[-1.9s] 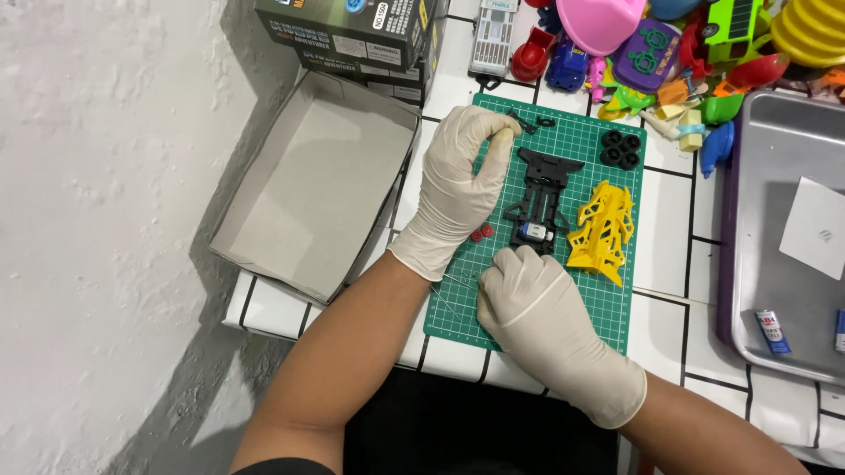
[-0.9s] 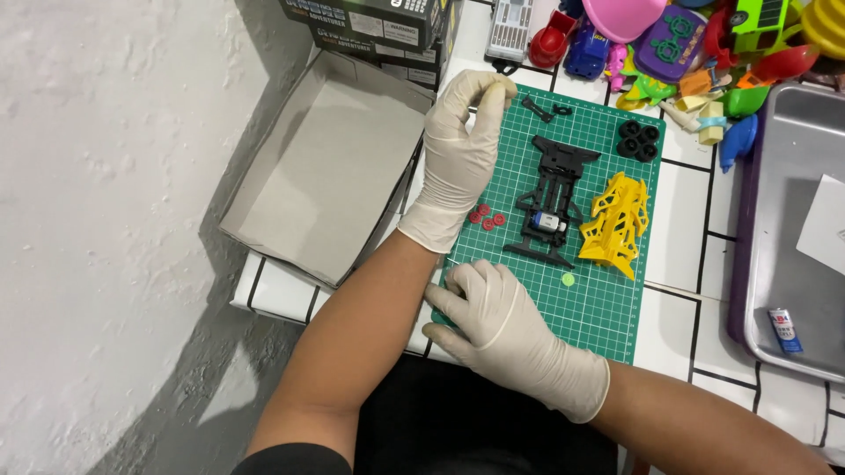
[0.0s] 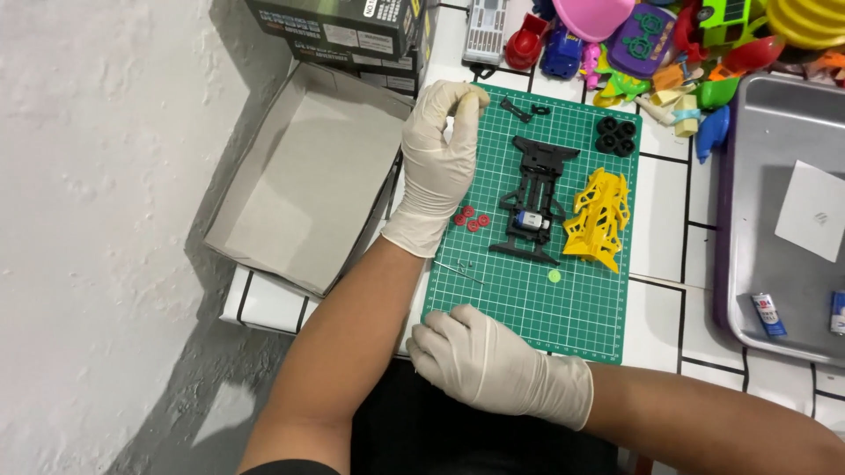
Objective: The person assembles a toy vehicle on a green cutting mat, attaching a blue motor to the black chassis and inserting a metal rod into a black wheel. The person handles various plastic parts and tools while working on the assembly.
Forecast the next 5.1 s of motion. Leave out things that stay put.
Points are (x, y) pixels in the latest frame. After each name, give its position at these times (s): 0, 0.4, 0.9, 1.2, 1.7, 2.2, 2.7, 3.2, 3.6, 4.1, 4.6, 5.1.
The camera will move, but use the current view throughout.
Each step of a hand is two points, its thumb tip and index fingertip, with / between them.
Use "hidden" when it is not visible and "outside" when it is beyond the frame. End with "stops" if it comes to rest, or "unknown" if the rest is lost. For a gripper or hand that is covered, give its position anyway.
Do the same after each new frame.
black toy wheel: (605, 144) (605, 144) (605, 144) (603, 139) (601, 129) (598, 118) (556, 147) (553, 152) (553, 161) (556, 169) (554, 174) (557, 158)
thin metal axle rod: hidden (507, 266) (670, 116) (675, 122) (670, 115) (665, 131) (586, 164) (568, 173) (564, 174) (570, 181) (565, 181) (569, 166)
left hand: (467, 97)/(485, 102) (499, 105)/(509, 106) (593, 153)/(591, 134) (606, 153)/(614, 128) (598, 136)/(605, 132) (596, 129)/(620, 105) (562, 151)/(577, 125) (566, 160)/(580, 128) (567, 166)/(577, 135) (569, 172)/(582, 140) (571, 179)/(581, 149) (569, 159)/(584, 129)
right hand: (423, 352)/(427, 351) (491, 279)/(484, 274) (671, 139)/(657, 121) (696, 148)/(690, 135) (696, 143)/(690, 139) (679, 138)/(676, 134) (603, 167)/(598, 161) (590, 174)/(583, 162) (588, 178)/(578, 168) (597, 179)/(583, 171) (587, 183)/(575, 179) (589, 166)/(587, 146)

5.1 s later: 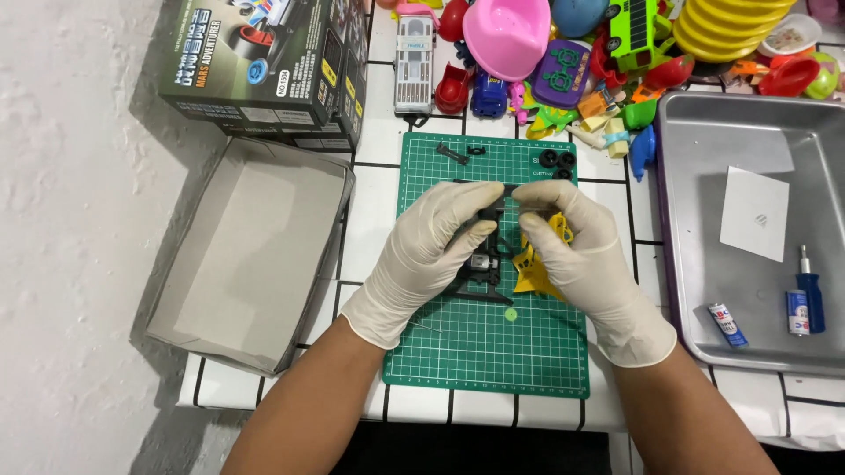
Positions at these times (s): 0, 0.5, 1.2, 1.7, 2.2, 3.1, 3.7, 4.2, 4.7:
black toy wheel: (487, 212) (474, 204) (537, 159) (540, 172) stops
thin metal axle rod: (508, 212) (507, 196) (562, 164) stops
left hand: (493, 217)/(501, 189) (479, 212)/(478, 173) (480, 205)/(471, 162) (472, 202)/(469, 170) (470, 204)/(473, 183) (480, 290)/(467, 288) (437, 333)/(430, 334) (419, 242)/(424, 247) (457, 167)/(468, 166)
right hand: (523, 214)/(517, 195) (505, 212)/(513, 183) (566, 171)/(573, 166) (560, 154)/(561, 138) (557, 156)/(557, 136) (596, 173)/(595, 157) (602, 174)/(602, 161) (599, 174)/(600, 163) (564, 182)/(580, 176)

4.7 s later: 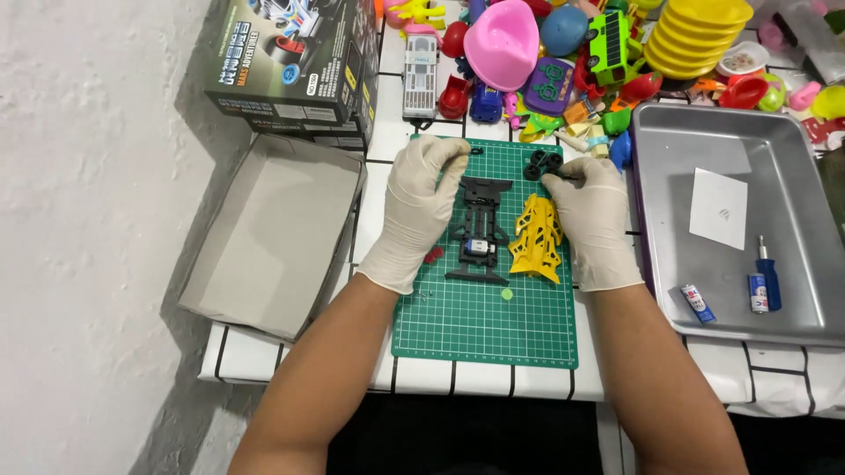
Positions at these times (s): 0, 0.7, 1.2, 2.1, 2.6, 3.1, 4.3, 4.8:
black toy wheel: (551, 173) (542, 158) (504, 188) (505, 190) (503, 191) (505, 195) (510, 202) (524, 181)
thin metal axle rod: hidden (447, 182) (485, 187) (486, 190) (479, 193) (489, 194) hidden hidden
left hand: (459, 152)/(469, 151) (461, 175)/(464, 172) (486, 187)/(491, 186) (482, 189)/(487, 191) (484, 191)/(485, 195) (486, 195)/(487, 199) (495, 202)/(496, 206) (514, 213)/(496, 147)
right hand: (550, 177)/(564, 172) (541, 167)/(554, 145) (504, 200)/(507, 172) (505, 200)/(507, 169) (507, 199)/(503, 173) (507, 203)/(503, 182) (507, 204)/(499, 188) (530, 190)/(530, 168)

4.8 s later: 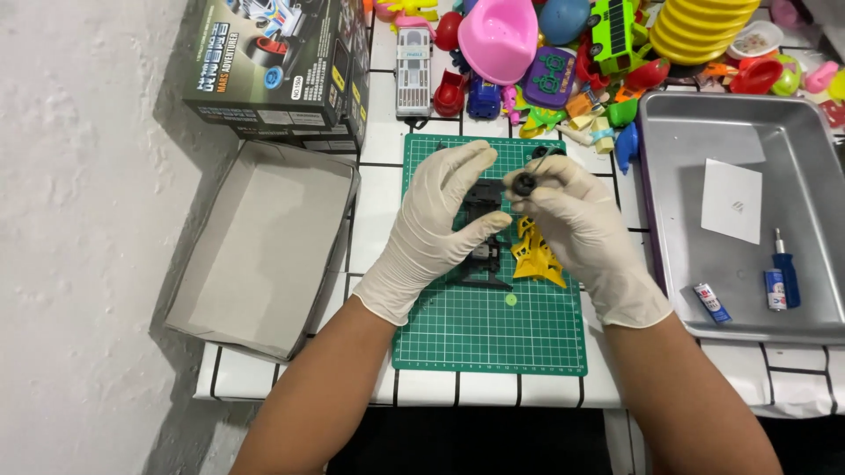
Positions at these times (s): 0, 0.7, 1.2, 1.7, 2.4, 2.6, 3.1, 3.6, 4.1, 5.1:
black toy wheel: (524, 183) (478, 189) (493, 202) (494, 203) (498, 203) (478, 183) (551, 162) (552, 157) (548, 159) hidden
thin metal axle rod: hidden (512, 201) (506, 204) (509, 205) (513, 203) (517, 178) (565, 145) (558, 139) (553, 144) hidden
left hand: (514, 219)/(493, 150) (489, 201)/(488, 172) (501, 213)/(501, 182) (502, 211)/(505, 179) (506, 213)/(509, 185) (486, 196)/(483, 165) (496, 193)/(476, 141) (482, 174)/(451, 121) (478, 175)/(457, 126) (472, 174)/(463, 135)
right hand: (531, 193)/(531, 169) (544, 195)/(533, 165) (512, 203)/(506, 198) (518, 204)/(509, 204) (520, 202)/(514, 194) (538, 184)/(549, 156) (577, 137)/(584, 135) (545, 113)/(552, 104) (537, 120)/(543, 111) (538, 154)/(541, 147)

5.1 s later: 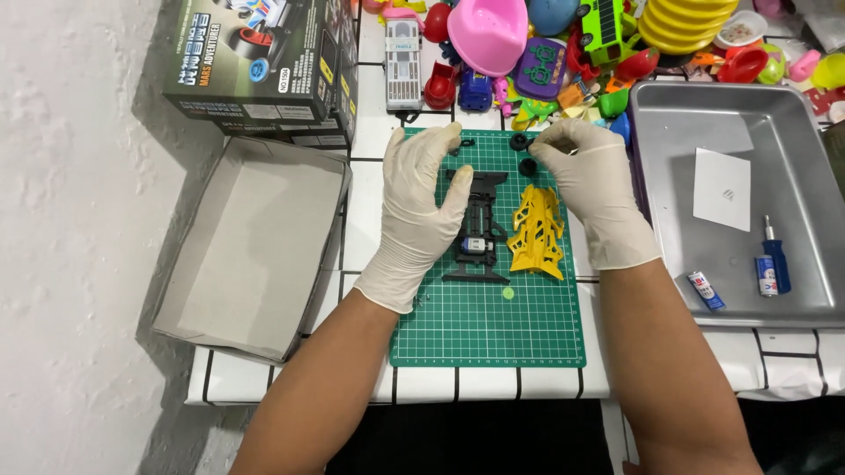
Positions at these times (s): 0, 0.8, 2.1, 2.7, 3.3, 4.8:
thin metal axle rod: hidden hidden (553, 130) (533, 132) (536, 135) hidden
left hand: (470, 166)/(459, 127) (469, 166)/(465, 142) (468, 169)/(467, 149) (467, 167)/(468, 151) (467, 168)/(467, 152) (429, 154)/(418, 130)
right hand: (534, 147)/(537, 139) (557, 153)/(551, 134) (552, 151)/(550, 112) (510, 164)/(516, 115) (517, 165)/(526, 117) (583, 131)/(596, 103)

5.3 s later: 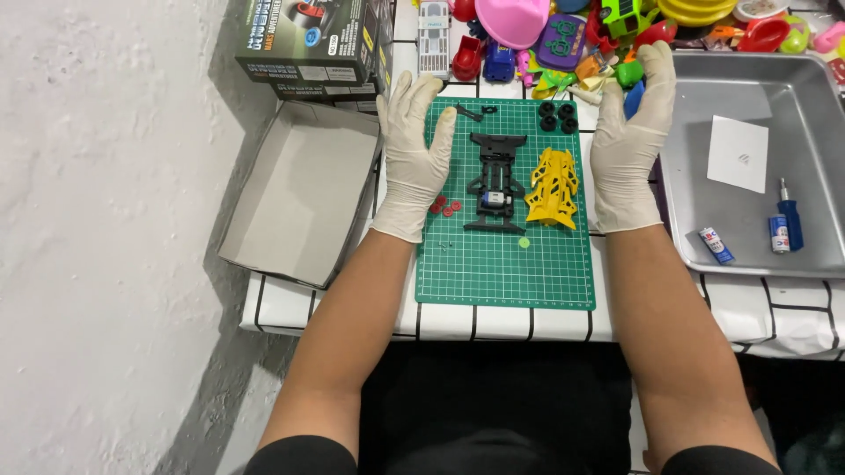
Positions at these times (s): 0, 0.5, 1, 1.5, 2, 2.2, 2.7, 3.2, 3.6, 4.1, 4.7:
small red guide roller: (456, 206) (456, 206) (456, 206) (450, 205) (496, 148) (543, 117) (535, 131) (520, 136) stops
left hand: (450, 113)/(442, 84) (453, 109)/(453, 92) (453, 106)/(458, 103) (460, 107)/(458, 102) (476, 117)/(472, 106) (500, 147)/(492, 121) (505, 170)/(500, 135) (499, 172)/(498, 137) (499, 173)/(498, 138) (500, 172)/(498, 137) (494, 140)/(491, 103)
right hand: (617, 83)/(645, 46) (609, 86)/(618, 53) (566, 123)/(558, 141) (457, 199)/(461, 194) (500, 147)/(494, 144) (541, 118)/(540, 107) (531, 136)/(532, 122) (520, 140)/(519, 125) (522, 143)/(521, 129) (537, 146)/(537, 133) (518, 139)/(517, 127)

